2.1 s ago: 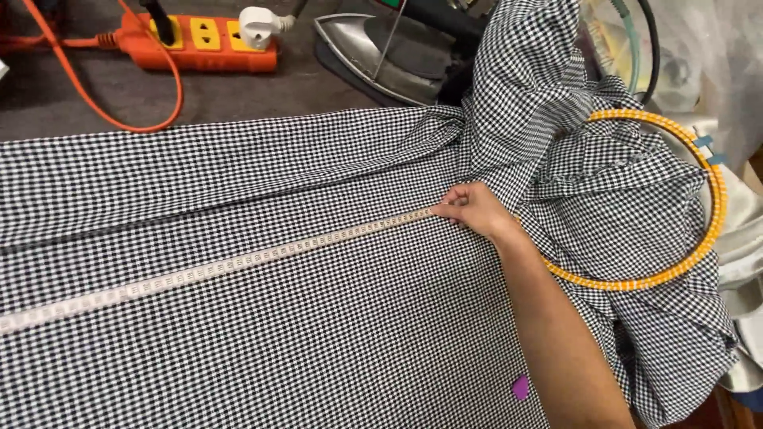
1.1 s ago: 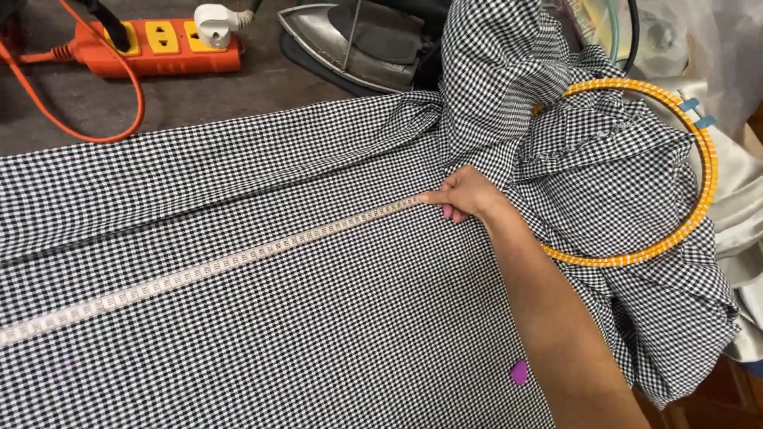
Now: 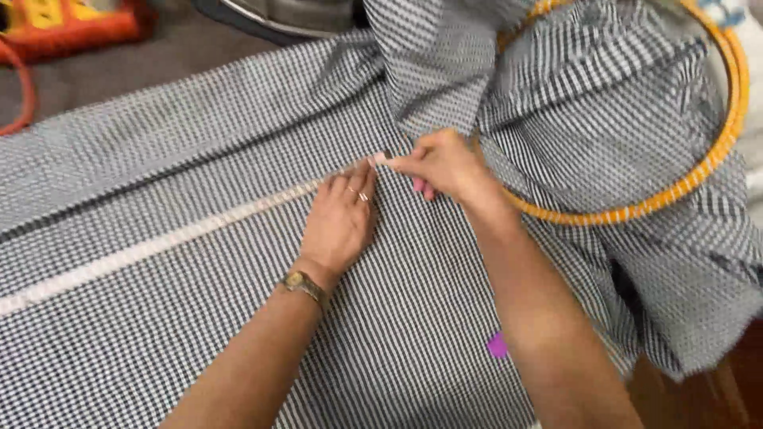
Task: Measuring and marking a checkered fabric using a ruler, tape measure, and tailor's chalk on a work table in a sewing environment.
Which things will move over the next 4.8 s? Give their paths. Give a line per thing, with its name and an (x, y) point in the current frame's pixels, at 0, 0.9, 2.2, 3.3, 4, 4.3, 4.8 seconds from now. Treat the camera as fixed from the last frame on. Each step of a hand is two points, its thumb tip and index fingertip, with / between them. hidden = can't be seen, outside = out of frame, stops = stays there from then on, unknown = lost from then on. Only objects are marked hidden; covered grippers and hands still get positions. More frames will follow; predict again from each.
white and yellow tape measure: (167, 242) (180, 236) (178, 252) (46, 299) outside stops
purple tailor's chalk: (497, 346) (501, 345) (385, 164) (436, 297) outside outside outside
left hand: (370, 203)/(377, 171) (373, 197)/(378, 169) (367, 198)/(372, 166) (213, 236)/(194, 236) outside outside unknown
right hand: (396, 167)/(415, 176) (499, 353)/(515, 354) (390, 172)/(392, 167) (441, 299)/(447, 294) outside outside outside

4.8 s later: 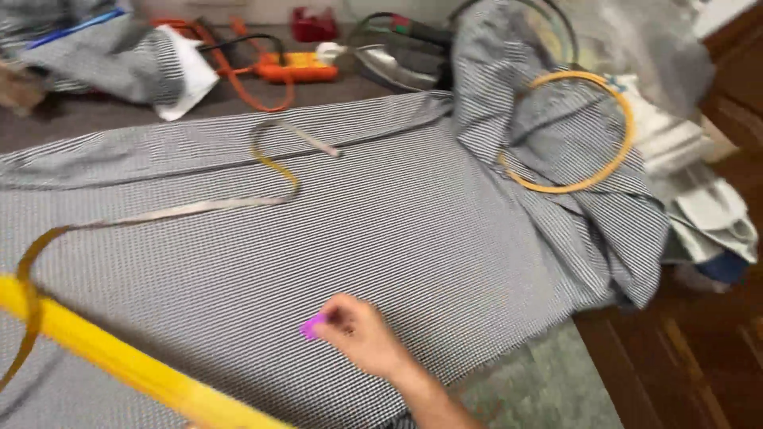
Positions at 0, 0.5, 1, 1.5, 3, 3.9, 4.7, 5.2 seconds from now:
purple tailor's chalk: (314, 327) (462, 311) (503, 276) (517, 275) (499, 294) (540, 327) (538, 338) (529, 346)
yellow ruler: (180, 340) (380, 266) (468, 216) (469, 222) (472, 218) (478, 210) (489, 216) (480, 219)
right hand: (307, 331)/(313, 326) (454, 311)/(457, 316) (502, 279)/(501, 279) (521, 276)/(517, 279) (493, 294)/(495, 297) (541, 329)/(542, 329) (538, 340)/(538, 342) (532, 345)/(525, 346)

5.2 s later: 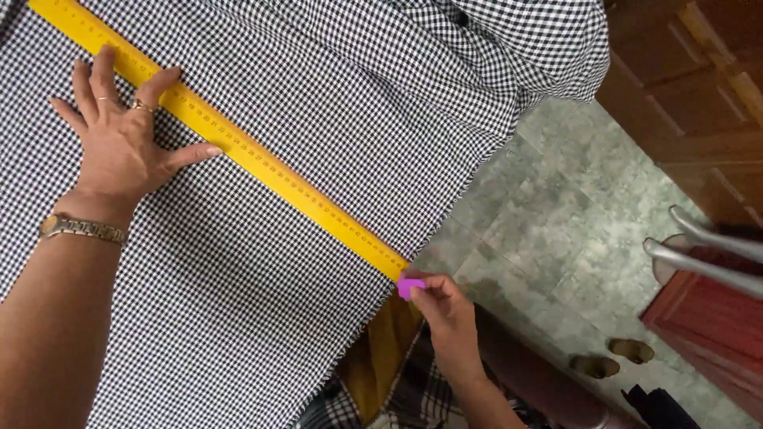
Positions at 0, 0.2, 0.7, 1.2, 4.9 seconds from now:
purple tailor's chalk: (411, 287) (417, 284) (399, 288) (398, 289) (199, 110)
yellow ruler: (229, 141) (228, 139) (229, 138) (232, 140) (205, 121)
left hand: (219, 152)/(182, 75) (221, 155)/(181, 77) (220, 150)/(177, 74) (219, 148)/(177, 76) (183, 105)/(96, 27)
right hand: (412, 287)/(408, 287) (420, 285)/(414, 283) (401, 294)/(399, 297) (398, 294)/(397, 293) (194, 126)/(207, 127)

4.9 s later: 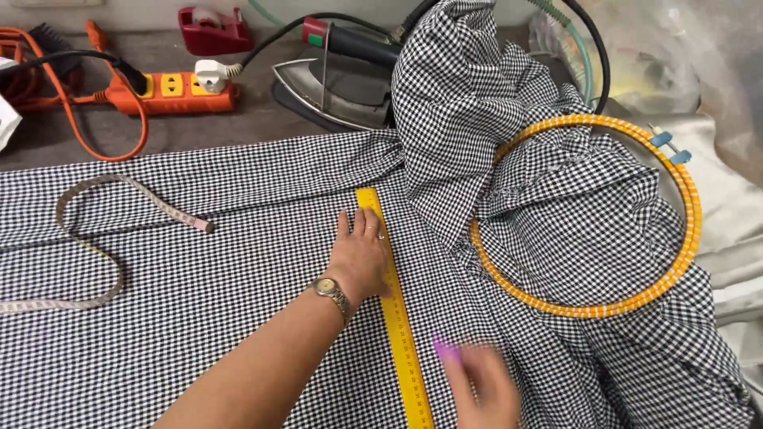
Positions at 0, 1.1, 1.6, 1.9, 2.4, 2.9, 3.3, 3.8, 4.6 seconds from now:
purple tailor's chalk: (446, 350) (382, 187) (389, 195) (405, 250) outside outside (427, 326) (431, 343) outside
yellow ruler: (396, 316) (392, 310) (395, 317) (404, 336) (410, 351) (409, 347) (414, 361) (414, 352) (417, 357)
left hand: (392, 298)/(383, 229) (389, 291)/(375, 227) (393, 291)/(378, 229) (396, 292)/(381, 232) (396, 300)/(383, 232) (418, 353)/(403, 287) (423, 396)/(401, 307) (425, 395)/(404, 298) outside/(416, 374)
right hand: (438, 358)/(439, 361) (385, 187)/(387, 181) (386, 200)/(387, 195) (407, 253)/(407, 247) outside outside (425, 328)/(429, 326) (433, 347)/(435, 345) outside

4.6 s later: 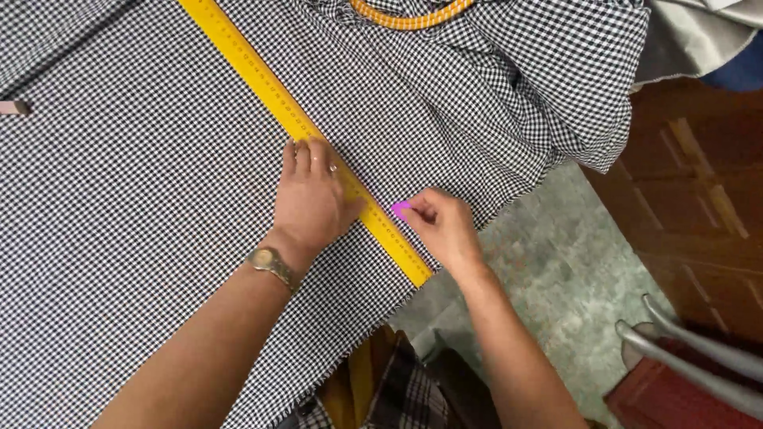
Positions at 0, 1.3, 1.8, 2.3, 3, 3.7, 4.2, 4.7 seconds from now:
purple tailor's chalk: (402, 210) (414, 239) (404, 234) (430, 205) (465, 223) (445, 244) stops
yellow ruler: (308, 137) (316, 157) (298, 210) (309, 354) (291, 394) (300, 384) stops
left hand: (360, 205)/(327, 161) (362, 244)/(342, 226) (322, 287)/(312, 282) (284, 373)/(287, 364) (345, 344)/(339, 320) (350, 344)/(341, 327) (348, 343)/(340, 336) (347, 344)/(341, 325)
right hand: (401, 214)/(403, 208) (412, 239)/(418, 236) (407, 232)/(408, 223) (436, 205)/(432, 204) (467, 225)/(473, 218) (447, 245)/(451, 242) stops

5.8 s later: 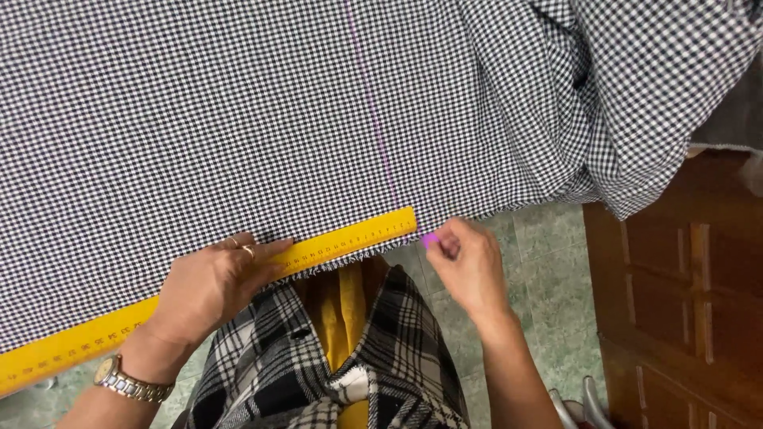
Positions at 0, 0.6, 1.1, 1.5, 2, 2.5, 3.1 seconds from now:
purple tailor's chalk: (430, 241) (415, 117) outside outside outside stops
yellow ruler: (209, 292) (93, 169) outside outside outside outside outside
left hand: (280, 275)/(281, 257) (159, 136)/(156, 96) outside outside outside outside outside
right hand: (428, 247)/(433, 243) (416, 119)/(422, 120) outside outside outside stops

